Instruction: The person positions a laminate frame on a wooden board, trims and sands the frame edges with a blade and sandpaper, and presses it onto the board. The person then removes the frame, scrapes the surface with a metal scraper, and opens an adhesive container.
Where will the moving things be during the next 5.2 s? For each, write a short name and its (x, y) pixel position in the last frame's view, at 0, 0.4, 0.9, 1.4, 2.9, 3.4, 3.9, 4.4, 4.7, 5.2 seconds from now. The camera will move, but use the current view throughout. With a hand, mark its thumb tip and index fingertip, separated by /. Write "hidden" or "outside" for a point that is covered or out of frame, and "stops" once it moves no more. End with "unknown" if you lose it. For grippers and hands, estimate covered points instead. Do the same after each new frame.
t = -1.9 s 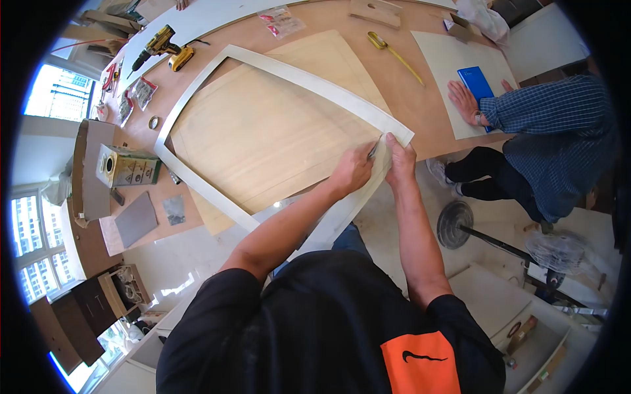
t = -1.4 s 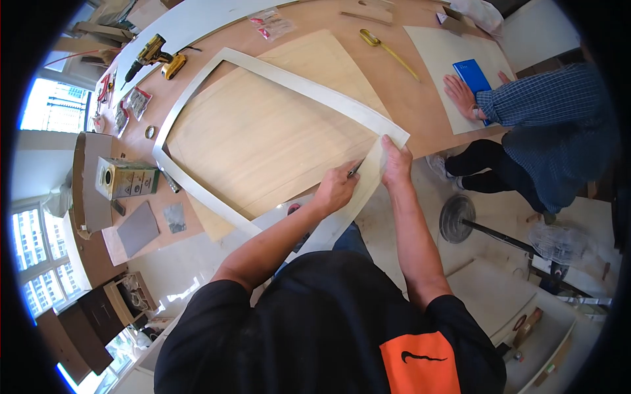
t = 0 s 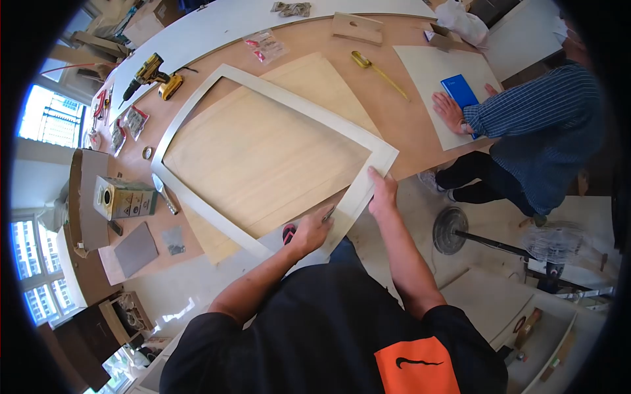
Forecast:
white rectangular laminate frame: (268, 163) (266, 162) (266, 164) (268, 170) (261, 167) (258, 166) (291, 168) (256, 165) (258, 173) (263, 174)
dark sandpaper block: (328, 214) (344, 194) (339, 199) (332, 219) (246, 244) (212, 235) (225, 223) (230, 198) (268, 223) (286, 227)
left hand: (331, 221)/(331, 205) (345, 203)/(345, 190) (343, 207)/(345, 192) (336, 226)/(338, 212) (236, 248)/(239, 244) (204, 240)/(209, 242) (218, 226)/(217, 226) (229, 204)/(226, 194) (266, 228)/(266, 217) (282, 231)/(284, 221)
right hand: (369, 167)/(370, 162) (356, 189)/(357, 186) (362, 181)/(361, 181) (364, 183)/(364, 181) (367, 155)/(381, 146) (354, 194)/(371, 185) (363, 245)/(377, 241) (301, 249)/(294, 242) (299, 241)/(301, 237) (309, 233)/(308, 235)

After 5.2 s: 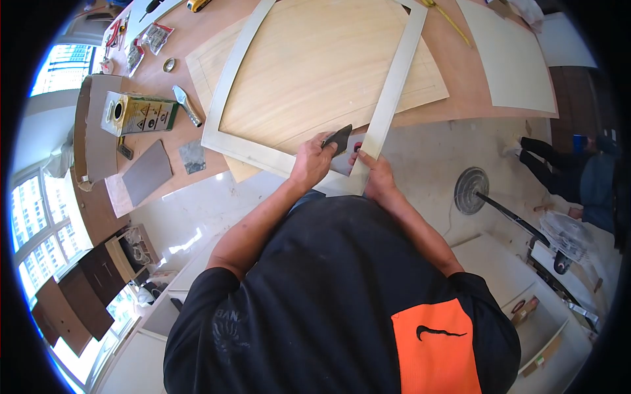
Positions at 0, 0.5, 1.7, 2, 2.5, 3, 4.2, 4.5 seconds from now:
white rectangular laminate frame: (315, 81) (311, 68) (306, 54) (300, 63) (317, 48) outside (291, 28) (291, 64)
dark sandpaper block: (337, 141) (360, 136) (363, 118) (355, 81) (227, 131) (205, 161) (153, 151) (153, 151)
left hand: (333, 144)/(335, 135) (362, 153)/(355, 125) (372, 141)/(359, 111) (353, 90)/(344, 78) (211, 132)/(218, 132) (182, 172)/(188, 170) (204, 138)/(180, 135) (221, 139)/(201, 147)
right hand: (361, 151)/(358, 154) (378, 127)/(370, 132) (367, 117)/(366, 117) (368, 117)/(359, 118) (429, 57)/(413, 47) unknown

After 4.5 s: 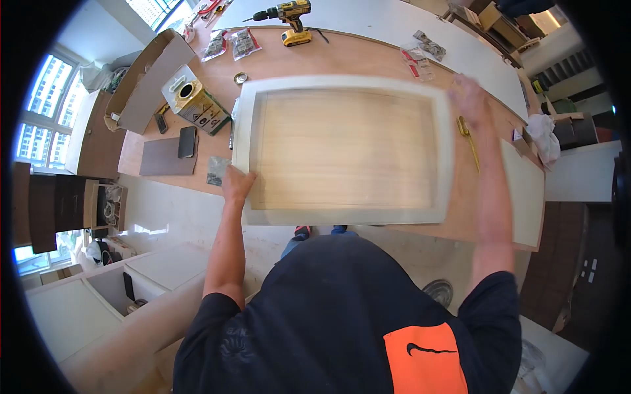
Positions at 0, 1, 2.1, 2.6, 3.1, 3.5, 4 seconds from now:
white rectangular laminate frame: (343, 150) (359, 150) stops
left hand: (255, 174)/(234, 169) (261, 189)/(241, 186) stops
right hand: (450, 91)/(454, 75) (436, 204)/(446, 197) (437, 204)/(446, 199) (437, 204)/(446, 198) (437, 206)/(446, 200) (438, 202)/(446, 196) (438, 200)/(447, 194)

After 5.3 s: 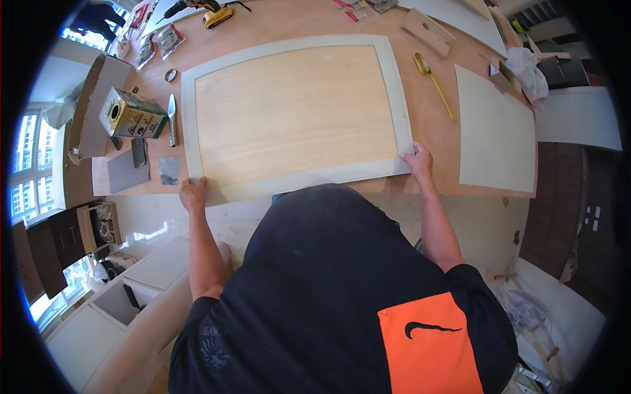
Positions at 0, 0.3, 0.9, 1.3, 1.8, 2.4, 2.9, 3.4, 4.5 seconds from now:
white rectangular laminate frame: (295, 115) (294, 115) (294, 116) (294, 117) (291, 116) (284, 119) (281, 118) (286, 115) (292, 118)

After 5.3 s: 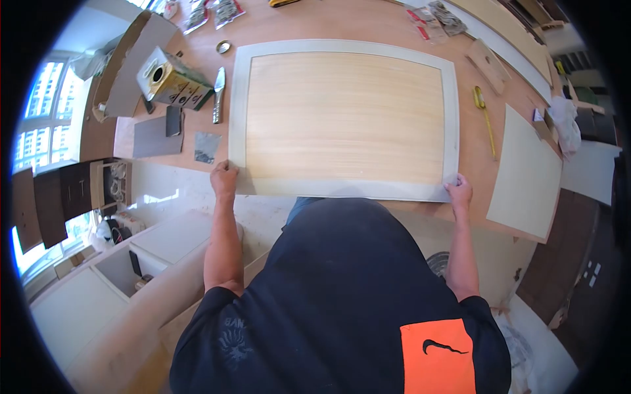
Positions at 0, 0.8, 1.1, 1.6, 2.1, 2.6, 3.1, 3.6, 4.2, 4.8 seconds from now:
left hand: (236, 169)/(230, 161) (235, 168)/(229, 160) (236, 168)/(232, 161) (235, 168)/(230, 161) (235, 167)/(230, 160) (236, 168)/(232, 161) (236, 169)/(233, 162) (236, 167)/(228, 161) (239, 170)/(224, 164) (299, 153)/(277, 136)
right hand: (448, 185)/(455, 174) (445, 185)/(452, 174) (446, 184)/(452, 175) (445, 184)/(452, 174) (444, 185)/(453, 174) (443, 186)/(454, 174) (451, 183)/(452, 176) (451, 180)/(451, 177) (447, 181)/(451, 178) (420, 160)/(437, 148)

